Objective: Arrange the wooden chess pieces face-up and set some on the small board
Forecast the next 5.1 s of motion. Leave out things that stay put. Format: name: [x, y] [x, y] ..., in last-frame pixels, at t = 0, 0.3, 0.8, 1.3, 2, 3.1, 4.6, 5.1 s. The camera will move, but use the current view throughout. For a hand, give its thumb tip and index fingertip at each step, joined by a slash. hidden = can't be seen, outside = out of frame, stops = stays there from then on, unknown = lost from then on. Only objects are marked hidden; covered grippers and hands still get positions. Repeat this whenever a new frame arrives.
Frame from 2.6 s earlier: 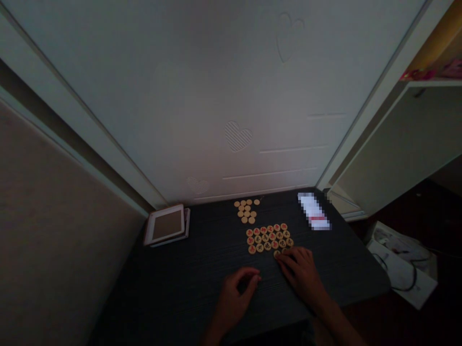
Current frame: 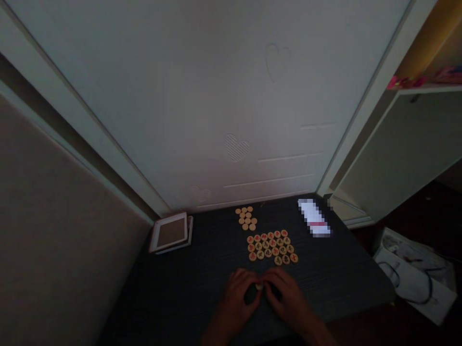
left hand: [257, 292]/[264, 288] [260, 292]/[261, 287] [257, 288]/[257, 283] [256, 285]/[258, 280] [257, 280]/[258, 274] [257, 280]/[259, 275] [258, 284]/[261, 281] [260, 287]/[262, 282]
right hand: [268, 284]/[260, 283] [268, 281]/[260, 281] [264, 289]/[255, 280] [263, 288]/[256, 280] [263, 289]/[258, 276] [264, 288]/[256, 271] [265, 285]/[261, 277] [263, 284]/[261, 283]

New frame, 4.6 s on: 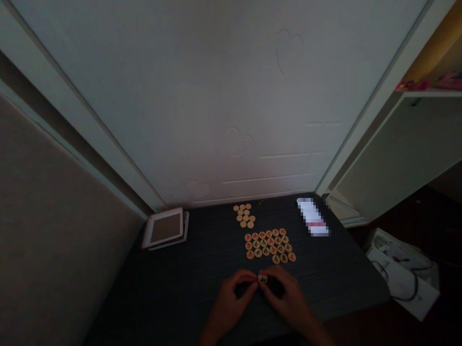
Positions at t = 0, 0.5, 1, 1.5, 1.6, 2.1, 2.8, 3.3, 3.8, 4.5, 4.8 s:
round wooden chess piece: [263, 279] [261, 280] [258, 281] [260, 282] [260, 280] [270, 264] [268, 261] stops
left hand: [257, 284]/[259, 281] [258, 287]/[260, 282] [259, 282]/[258, 281] [257, 280]/[259, 279] [256, 281]/[260, 278] [256, 280]/[260, 283] [257, 281]/[260, 284] [257, 282]/[260, 284] [257, 283]/[261, 286] [244, 249]/[248, 247] [241, 227]/[246, 221]
right hand: [263, 285]/[259, 276] [262, 284]/[259, 282] [263, 287]/[257, 280] [261, 289]/[256, 281] [263, 288]/[257, 279] [274, 272]/[268, 264] [273, 271]/[266, 265] [273, 271]/[266, 264] [274, 273]/[267, 265] [273, 287]/[276, 296] [273, 285]/[277, 295]

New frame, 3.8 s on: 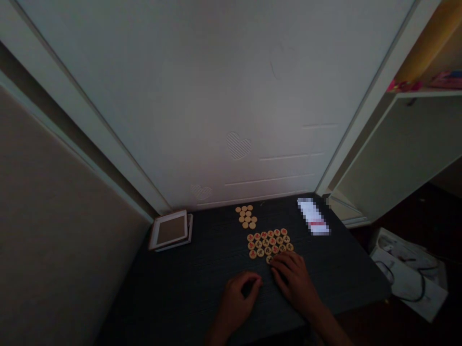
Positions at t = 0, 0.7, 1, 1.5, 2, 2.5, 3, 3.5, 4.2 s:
round wooden chess piece: [245, 225] [245, 225] [246, 224] [236, 242] [259, 272] [260, 279] [260, 278] [259, 277] [262, 274]
left hand: [260, 280]/[263, 283] [247, 249]/[250, 246] [243, 227]/[248, 221] [236, 246]/[239, 244] [258, 278]/[260, 271] [264, 283]/[264, 279] [259, 274]/[261, 274] [264, 280]/[261, 279] [261, 275]/[263, 274]
right hand: [276, 271]/[269, 264] [276, 285]/[278, 294] [276, 283]/[279, 292] [276, 281]/[279, 291] [276, 284]/[269, 279] [267, 286]/[259, 278] [264, 286]/[258, 276] [265, 289]/[257, 276] [266, 284]/[258, 267]

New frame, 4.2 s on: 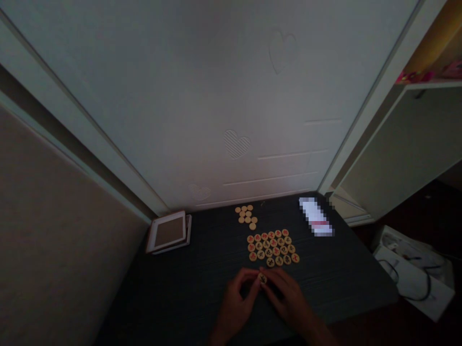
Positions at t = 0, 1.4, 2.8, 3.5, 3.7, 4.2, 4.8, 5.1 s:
round wooden chess piece: [263, 279] [264, 280] [264, 280] [264, 280] [265, 278] [262, 269] stops
left hand: [261, 280]/[264, 278] [265, 286]/[264, 277] [265, 284]/[265, 277] [263, 283]/[265, 279] [259, 280]/[260, 276] stops
right hand: [266, 289]/[259, 271] [269, 285]/[263, 277] [270, 282]/[265, 276] [268, 290]/[262, 281] [268, 289]/[263, 280] [266, 277]/[259, 270] [265, 276]/[259, 270] [267, 273]/[261, 268]

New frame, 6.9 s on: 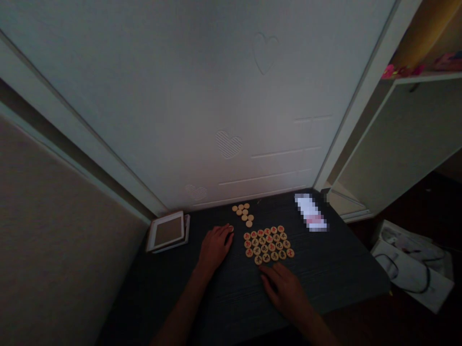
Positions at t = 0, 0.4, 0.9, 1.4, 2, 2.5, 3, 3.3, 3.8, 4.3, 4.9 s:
round wooden chess piece: [231, 229] [237, 261] [253, 278] [253, 273] [253, 274] [252, 276] [249, 277] [252, 280] [253, 277] [251, 276] [257, 275]
left hand: [232, 236]/[235, 230] [238, 266]/[241, 259] [256, 285]/[256, 275] [252, 279]/[256, 270] [254, 278]/[257, 273] [252, 274]/[254, 271] [255, 279]/[253, 277] [252, 275]/[257, 277] [252, 275]/[254, 273] [257, 278]/[254, 278] [256, 274]/[258, 273]
right hand: [266, 278]/[259, 269] [266, 280]/[257, 270] [259, 287]/[251, 281] [259, 283]/[253, 275] [260, 282]/[253, 274] [257, 284]/[253, 276] [258, 288]/[252, 279] [257, 288]/[252, 276] [258, 285]/[252, 274] [258, 286]/[253, 280] [260, 283]/[255, 275]

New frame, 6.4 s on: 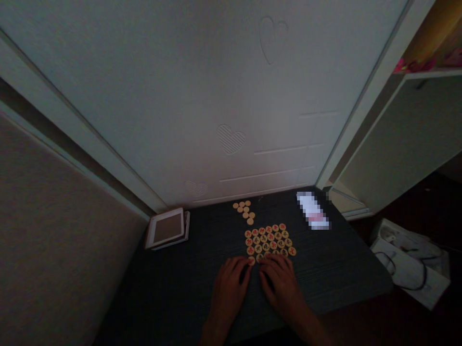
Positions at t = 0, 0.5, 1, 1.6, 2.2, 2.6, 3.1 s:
round wooden chess piece: [235, 205] [235, 205] [235, 205] [235, 205] [229, 214] [229, 218] [254, 268]
left hand: [248, 269]/[254, 263] [249, 268]/[254, 262] [248, 267]/[254, 263] [234, 220]/[241, 209] [229, 219]/[230, 215] [232, 219]/[233, 217] [256, 275]/[255, 267]

